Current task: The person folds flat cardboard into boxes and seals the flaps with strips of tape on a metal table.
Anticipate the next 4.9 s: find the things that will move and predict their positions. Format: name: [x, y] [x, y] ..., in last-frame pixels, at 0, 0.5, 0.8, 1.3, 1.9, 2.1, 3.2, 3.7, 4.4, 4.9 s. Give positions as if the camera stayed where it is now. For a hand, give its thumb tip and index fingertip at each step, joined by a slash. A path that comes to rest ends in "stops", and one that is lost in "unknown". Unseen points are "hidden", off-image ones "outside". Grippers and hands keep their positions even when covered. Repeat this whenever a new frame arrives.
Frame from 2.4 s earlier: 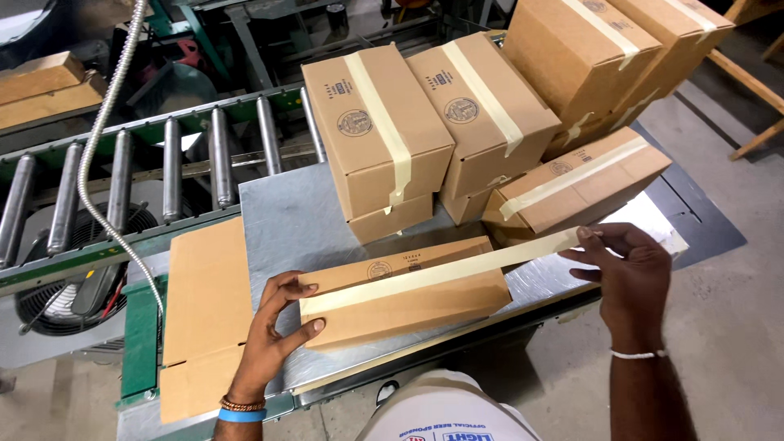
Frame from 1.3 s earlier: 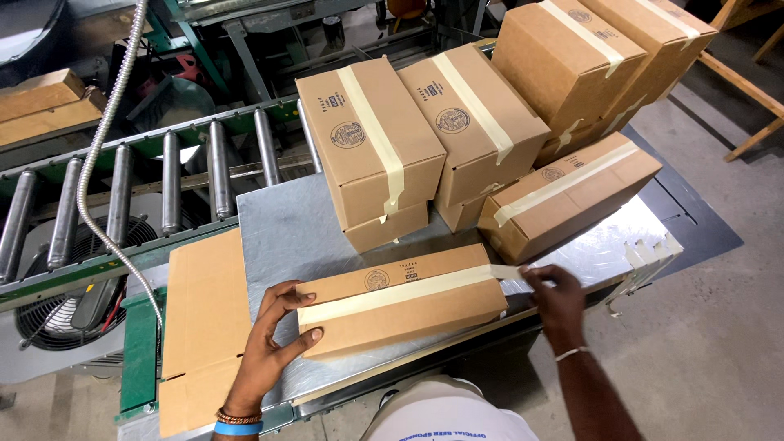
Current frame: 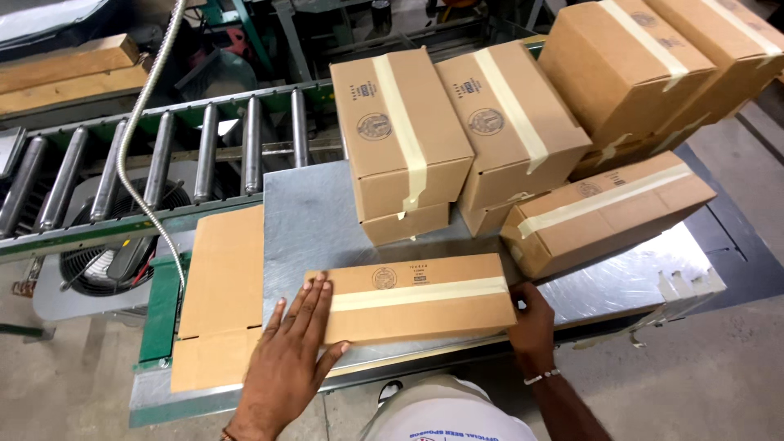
narrow brown cardboard box: [410, 298] [408, 294] [407, 292] [427, 276] [445, 256] [453, 251] [440, 249] stops
narrow brown cardboard box: [220, 298] [220, 298] [220, 298] [220, 298] [220, 298] [220, 298] [216, 300] [122, 333] [385, 340] [454, 365]
strip of masking tape: [414, 294] [414, 287] [413, 282] [429, 264] [447, 244] [451, 240] [439, 246] stops
left hand: [350, 342]/[331, 283] [342, 336]/[326, 279] [350, 337]/[327, 273] [369, 318]/[347, 261] [385, 296]/[363, 241] [389, 290]/[366, 236] [224, 358]/[211, 376] [107, 424]/outside [216, 361]/[199, 330] [338, 367]/[345, 308]
right hand: [503, 312]/[504, 298] [521, 286]/[513, 278] [493, 292]/[485, 302] [511, 272]/[512, 251] [508, 304]/[536, 259] [502, 312]/[516, 269] [401, 312]/[402, 320] [406, 300]/[403, 305] [551, 360]/[573, 290] [567, 403]/[556, 319]

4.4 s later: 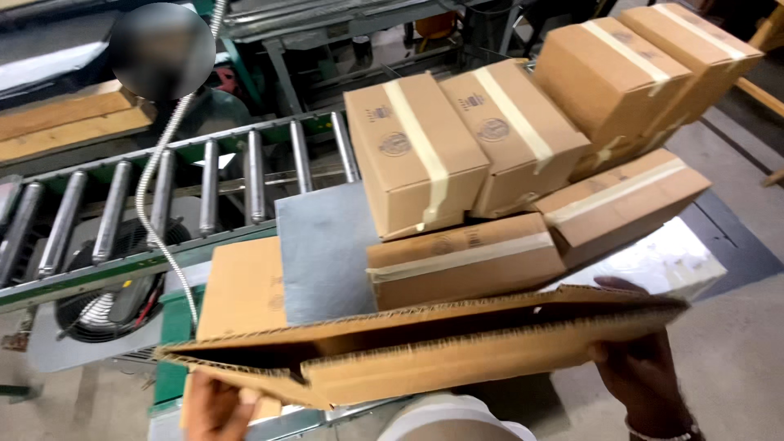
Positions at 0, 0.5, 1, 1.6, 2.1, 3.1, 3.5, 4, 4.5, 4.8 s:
narrow brown cardboard box: [423, 349] [508, 360] [485, 326] [477, 319] [462, 320] [468, 327] [471, 332] [499, 340] [485, 346] [493, 349]
strip of masking tape: hidden hidden hidden hidden hidden [683, 298] [676, 370] outside [520, 361] [518, 342]
left hand: [250, 389]/[231, 359] [391, 375]/[385, 319] [369, 329]/[373, 312] [456, 386]/[430, 318] [438, 381]/[419, 322] [440, 380]/[426, 320] [444, 383]/[428, 324] [468, 380]/[446, 324] [473, 374]/[446, 318] [536, 358]/[502, 328]
right hand: [591, 348]/[598, 282] [614, 386]/[588, 309] [551, 328]/[595, 261] [539, 319]/[541, 285] [687, 282]/[687, 268] [693, 280]/[685, 278] [707, 399]/[707, 400] outside [541, 310]/[533, 286] [523, 310]/[537, 277]

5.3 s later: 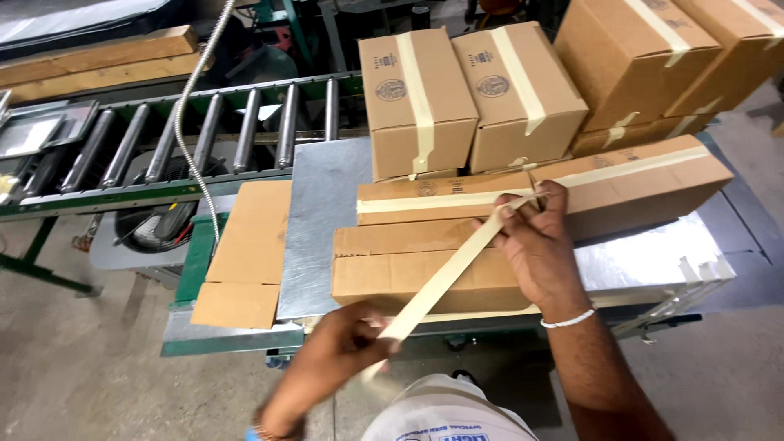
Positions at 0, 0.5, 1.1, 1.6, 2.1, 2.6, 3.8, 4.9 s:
narrow brown cardboard box: [429, 263] [425, 271] [436, 272] [433, 274] [426, 271] [423, 273] [419, 272] [413, 271]
strip of masking tape: [443, 279] [403, 259] [480, 243] [487, 253] [444, 246] [435, 247] [428, 253] [424, 258]
left hand: [395, 343]/[383, 332] [325, 325]/[321, 327] [459, 283]/[457, 280] [416, 281]/[412, 281] [338, 256]/[329, 248] [327, 247]/[326, 248] [323, 255]/[322, 257] [351, 284]/[346, 244]
right hand: [499, 220]/[535, 193] [493, 229]/[537, 173] [501, 258]/[552, 158] [486, 252]/[557, 156] [488, 233]/[564, 160] [476, 240]/[552, 161] [461, 247]/[516, 165] [478, 231]/[549, 167]

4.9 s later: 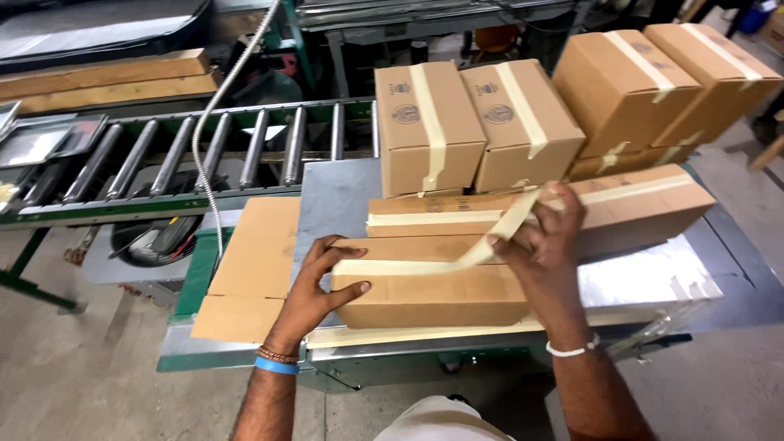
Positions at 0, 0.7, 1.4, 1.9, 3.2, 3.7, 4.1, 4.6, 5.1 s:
strip of masking tape: [441, 267] [439, 273] [446, 257] [437, 264] [430, 267] [422, 268] [420, 277] [420, 276] [430, 274]
left hand: [369, 291]/[365, 253] [361, 287]/[360, 258] [361, 289]/[359, 260] [362, 291]/[357, 257] [360, 291]/[357, 254] [524, 323]/[520, 260] [516, 316]/[523, 261] [494, 320]/[498, 264] [371, 318]/[338, 266]
right hand: [493, 242]/[559, 184] [560, 253]/[588, 233] [577, 242]/[581, 249] [557, 253]/[554, 251] [526, 270]/[522, 267] [520, 273]/[517, 270] [522, 283]/[529, 286] [492, 323]/[496, 248] [491, 319]/[493, 245]

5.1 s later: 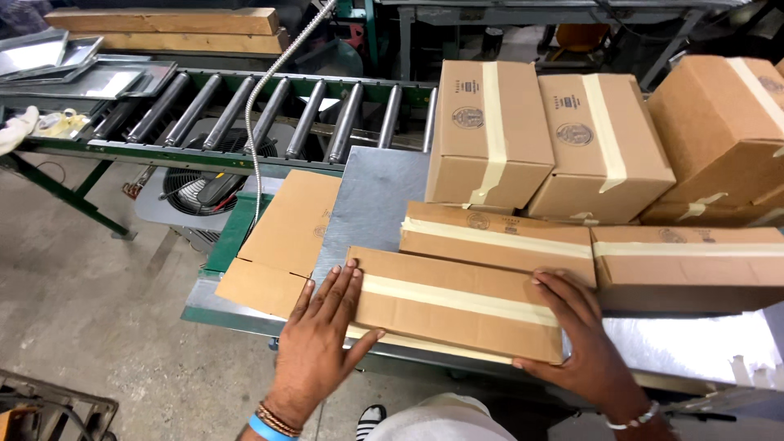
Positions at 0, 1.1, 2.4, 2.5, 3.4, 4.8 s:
narrow brown cardboard box: [453, 305] [423, 366] [430, 321] [427, 321] [436, 307] [430, 303]
left hand: [384, 333]/[361, 272] [328, 351]/[323, 323] [372, 321]/[340, 266] [371, 322]/[327, 254] [400, 340]/[392, 279] [394, 334]/[389, 280]
right hand: [513, 362]/[532, 284] [525, 418]/[543, 394] [497, 345]/[544, 291] [497, 345]/[539, 282] [594, 350]/[595, 333] outside

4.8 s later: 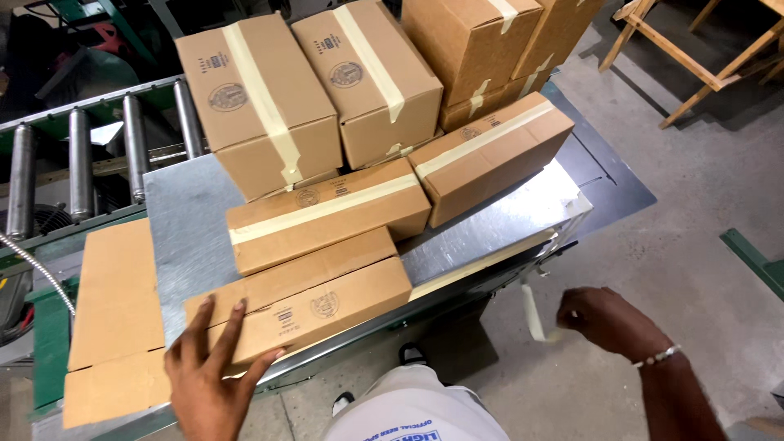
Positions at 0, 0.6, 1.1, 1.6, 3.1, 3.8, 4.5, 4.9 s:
narrow brown cardboard box: [300, 300] [315, 295] [319, 293] [330, 288] [339, 283] [331, 288] [340, 286] [342, 289]
strip of masking tape: [534, 318] [473, 327] [530, 306] [522, 374] [328, 285] [287, 276] [327, 259] [327, 273]
left hand: [279, 351]/[241, 305] [299, 346]/[256, 298] [300, 344]/[261, 296] [316, 336]/[275, 290] [305, 333]/[299, 322] [169, 335]/[167, 326] [236, 302]/[234, 305] [211, 308]/[210, 309]
right hand: [562, 317]/[559, 316] [457, 322]/[458, 327] [548, 328]/[548, 325] [569, 369]/[572, 367] [362, 247]/[387, 228] [395, 226]/[411, 214] [428, 223]/[443, 219] [415, 232]/[458, 212]

